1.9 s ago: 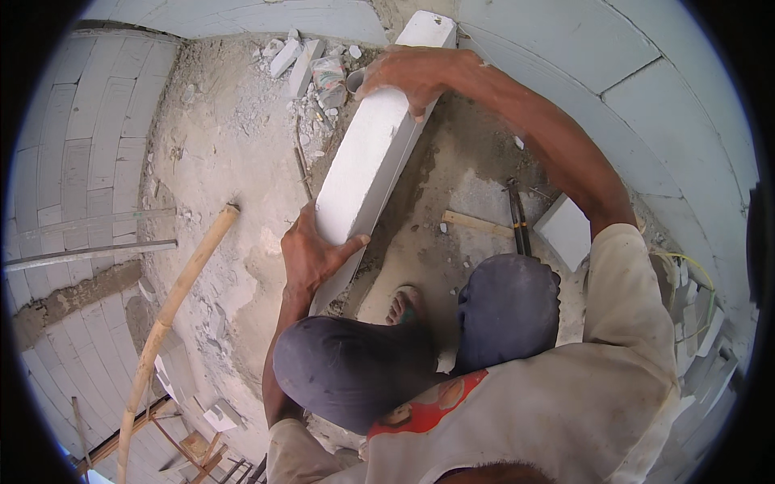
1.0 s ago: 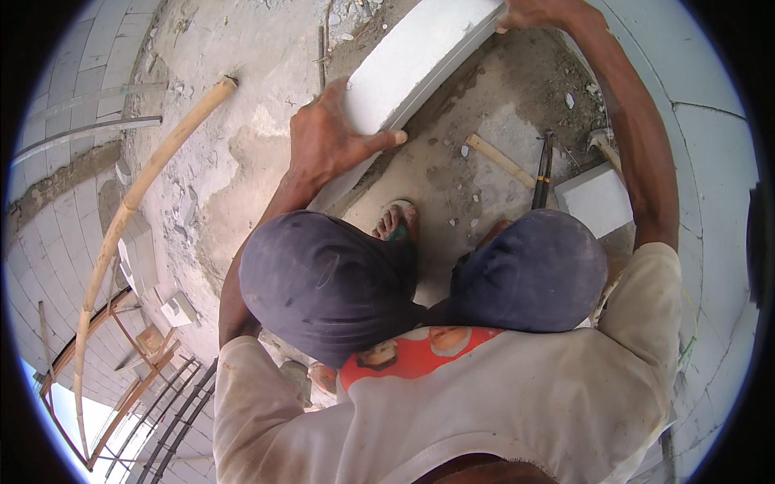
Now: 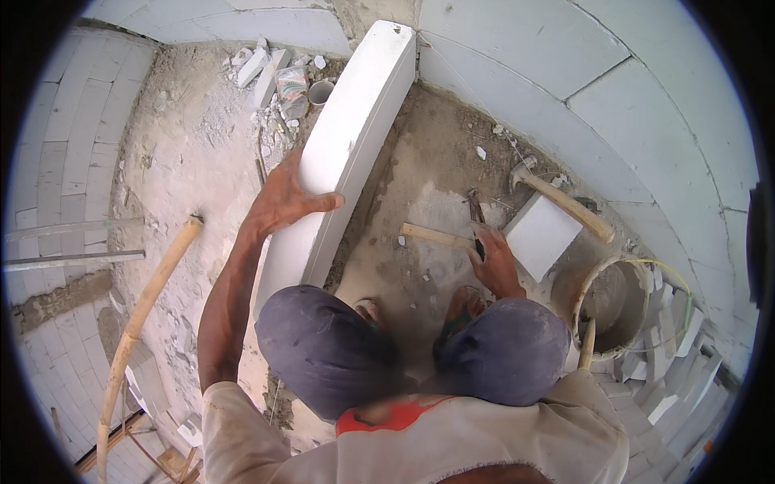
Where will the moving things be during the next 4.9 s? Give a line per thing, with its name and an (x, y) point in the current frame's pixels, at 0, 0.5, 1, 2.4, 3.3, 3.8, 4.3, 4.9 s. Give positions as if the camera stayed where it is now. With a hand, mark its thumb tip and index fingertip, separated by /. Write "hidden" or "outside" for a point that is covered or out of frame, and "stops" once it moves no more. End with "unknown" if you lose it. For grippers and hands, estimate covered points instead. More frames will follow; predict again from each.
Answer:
claw hammer with wooden handle: (559, 197) (562, 199) (489, 179) (288, 259) (296, 269) (297, 275) (311, 255) (459, 202)
left hand: (343, 203)/(315, 149) (345, 198)/(317, 146) (293, 345)/(329, 302) (325, 301)/(283, 291) (325, 304)/(284, 289) (326, 303)/(285, 289) (318, 301)/(290, 290) (284, 251)/(284, 233)
right hand: (470, 251)/(476, 228) (545, 194)/(547, 174) (495, 186)/(495, 186) (338, 235)/(314, 224) (346, 248)/(323, 235) (348, 248)/(334, 243) (360, 243)/(319, 227) (445, 201)/(452, 160)

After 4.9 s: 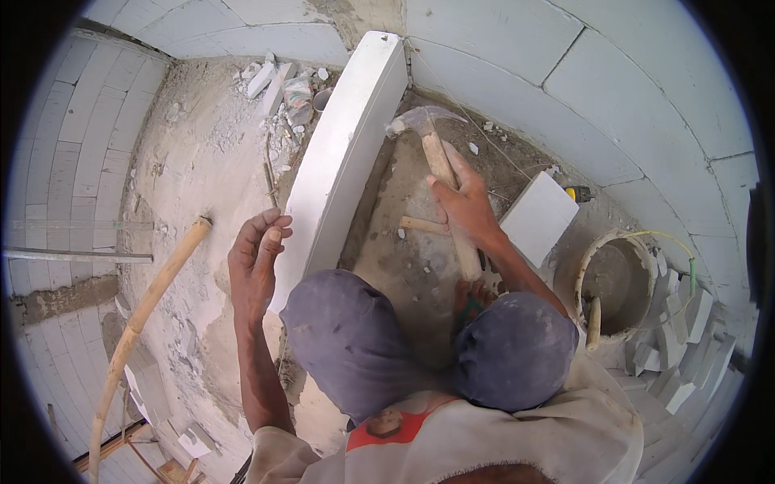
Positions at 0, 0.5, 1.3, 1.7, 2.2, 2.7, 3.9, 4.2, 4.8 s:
claw hammer with wooden handle: (443, 175) (453, 51) (345, 59) (352, 58) (385, 15) (420, 27) (419, 42) (418, 40) (413, 46)
left hand: (283, 230)/(283, 217) (344, 133)/(341, 126) (350, 135)/(347, 132) (354, 131)/(352, 131) (348, 134)/(348, 133) (345, 130)/(345, 130) (343, 131)/(341, 137) stops
right hand: (433, 183)/(438, 148) (449, 64)/(444, 31) (340, 38)/(344, 37) (348, 40)/(350, 39) (388, 23)/outside (423, 49)/(412, 23) (423, 60)/(410, 34) (425, 61)/(413, 37) (422, 68)/(413, 45)

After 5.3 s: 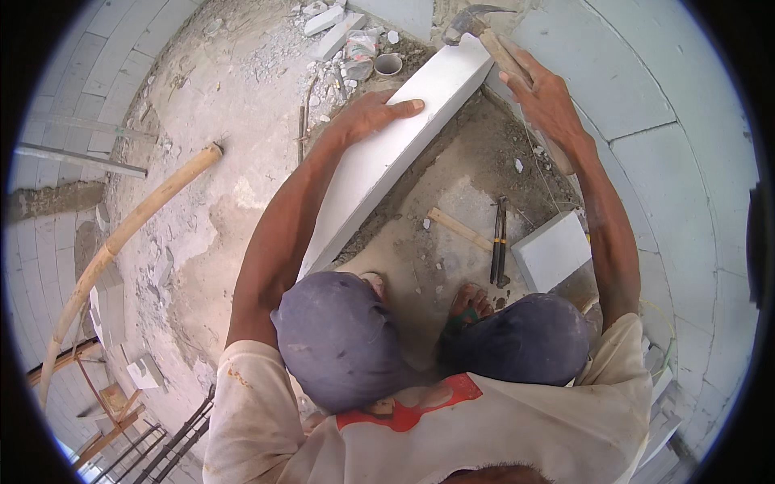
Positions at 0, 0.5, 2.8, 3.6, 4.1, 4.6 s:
claw hammer with wooden handle: (509, 67) (220, 250) (320, 203) (383, 216) (463, 122) (488, 93)
left hand: (421, 110)/(407, 104) (371, 218)/(365, 181) (286, 250)/(282, 236) (294, 254)/(293, 237) (362, 149)/(356, 159) (367, 151)/(355, 159)
right hand: (496, 75)/(494, 40) (242, 216)/(224, 225) (397, 202)/(344, 189) (395, 218)/(350, 205) (460, 151)/(464, 105) (494, 120)/(486, 81)

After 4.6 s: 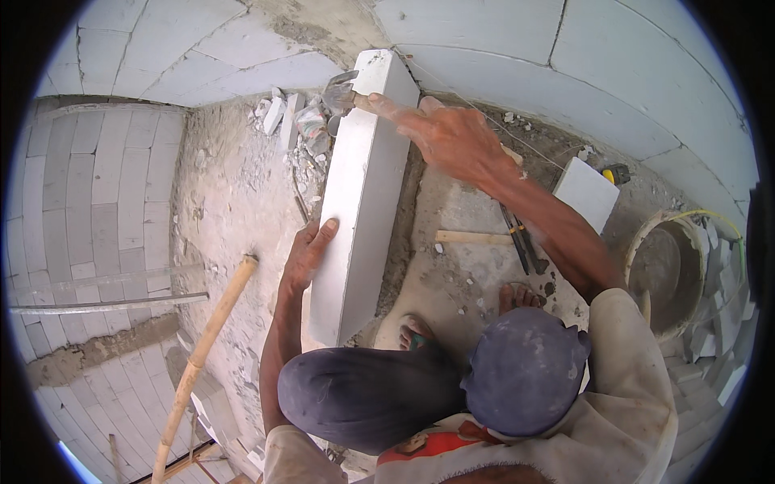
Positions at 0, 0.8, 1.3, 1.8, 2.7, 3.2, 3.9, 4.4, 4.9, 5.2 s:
claw hammer with wooden handle: (387, 111) (334, 277) (320, 293) (335, 289) (365, 288) (304, 274) (315, 122) (395, 136) (514, 220) (435, 270)
left hand: (335, 220)/(342, 225) (323, 330)/(318, 308) (322, 333)/(317, 314) (323, 333)/(317, 313) (325, 283)/(333, 261) (352, 216)/(346, 189) (353, 219)/(348, 194) (341, 219)/(340, 195) (335, 221)/(325, 200) (282, 335)/(341, 283)
right hand: (413, 130)/(376, 104) (398, 260)/(355, 255) (366, 277)/(317, 301) (371, 268)/(323, 294) (487, 248)/(492, 206) (505, 217)/(510, 175) (434, 104)/(409, 72) (409, 167)/(390, 120) (526, 223)/(541, 202) (620, 179)/(607, 156)

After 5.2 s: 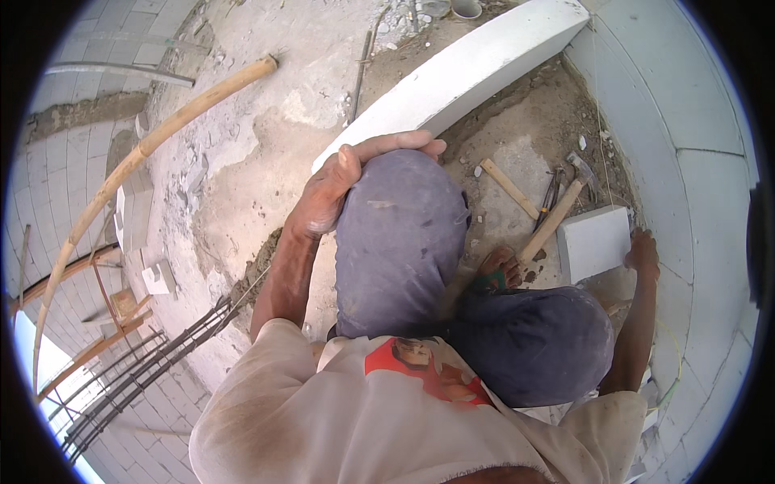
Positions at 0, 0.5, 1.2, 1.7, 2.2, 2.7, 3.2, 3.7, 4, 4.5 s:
yellow and black tape measure: (641, 247) (643, 235) (420, 255) (367, 272) (360, 268) (393, 255) (384, 237) (394, 219) (418, 175) (435, 161)
left hand: (343, 151)/(421, 139) (367, 279)/(379, 279) (357, 311)/(360, 305) (366, 285)/(368, 268) (355, 269)/(360, 263) (315, 269)/(316, 268) (264, 279)/(268, 271) (251, 282)/(255, 277) stops
right hand: (630, 260)/(636, 237) (641, 245)/(648, 226) (436, 250)/(421, 233) (367, 285)/(373, 259) (370, 278)/(361, 252) (435, 245)/(403, 222) (467, 196)/(424, 172) (480, 176)/(437, 149) (467, 167)/(419, 145) (457, 172)/(416, 154)

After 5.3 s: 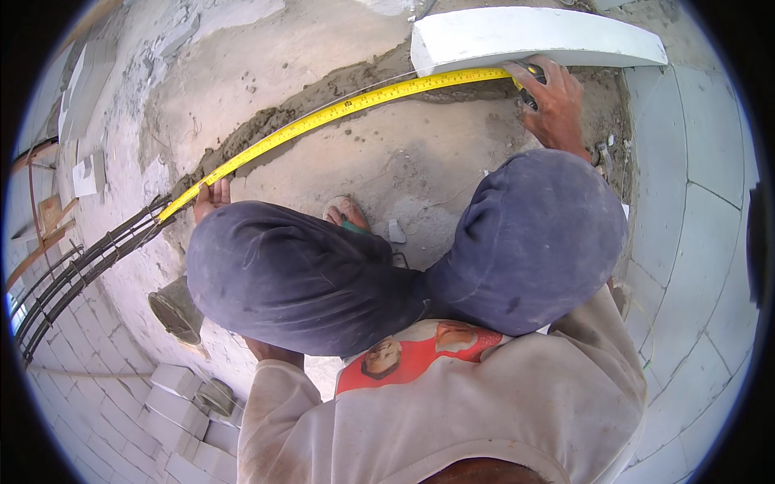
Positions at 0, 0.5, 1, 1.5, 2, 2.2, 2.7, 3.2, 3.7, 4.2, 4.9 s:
yellow and black tape measure: (528, 83) (527, 101) (469, 155) (528, 146) (620, 241) (618, 239) (568, 213) (579, 217) (546, 301) (540, 293) (546, 290)
left hand: (200, 184)/(207, 182) (210, 189)/(216, 184) (313, 188)/(324, 179) (295, 203)/(329, 191) (218, 229)/(230, 208) (187, 239)/(183, 211) (479, 117)/(457, 128) (577, 191)/(584, 186) (599, 182)/(602, 183) (590, 194)/(591, 187) (593, 192)/(595, 188)
right hand: (527, 102)/(511, 66) (540, 116)/(517, 79) (486, 171)/(462, 140) (525, 169)/(531, 126) (615, 228)/(634, 224) (610, 230)/(634, 216) (584, 207)/(567, 180) (563, 218)/(593, 200) (531, 294)/(548, 296) (554, 284)/(537, 290) (545, 282)/(546, 294)

